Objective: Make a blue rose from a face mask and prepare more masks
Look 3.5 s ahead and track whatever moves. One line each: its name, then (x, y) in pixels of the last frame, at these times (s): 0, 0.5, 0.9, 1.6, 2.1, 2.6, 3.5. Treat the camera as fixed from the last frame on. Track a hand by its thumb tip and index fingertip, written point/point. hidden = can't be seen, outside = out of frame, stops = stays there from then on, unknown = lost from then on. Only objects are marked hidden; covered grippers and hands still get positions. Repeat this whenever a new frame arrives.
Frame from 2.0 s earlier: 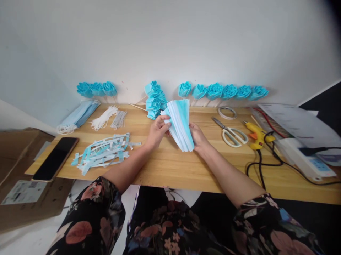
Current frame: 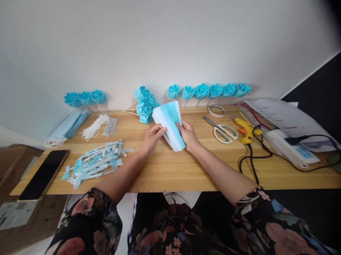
left hand: (166, 126)/(164, 131) (166, 126)/(160, 129) (164, 125)/(157, 126) (161, 125)/(154, 120) (167, 130)/(163, 124) (168, 130)/(164, 126) (168, 129)/(162, 122)
right hand: (174, 121)/(174, 125) (177, 120)/(176, 123) (176, 121)/(175, 124) (175, 122)/(172, 123) (169, 129)/(168, 128) (168, 130)/(167, 129) (166, 132)/(166, 131)

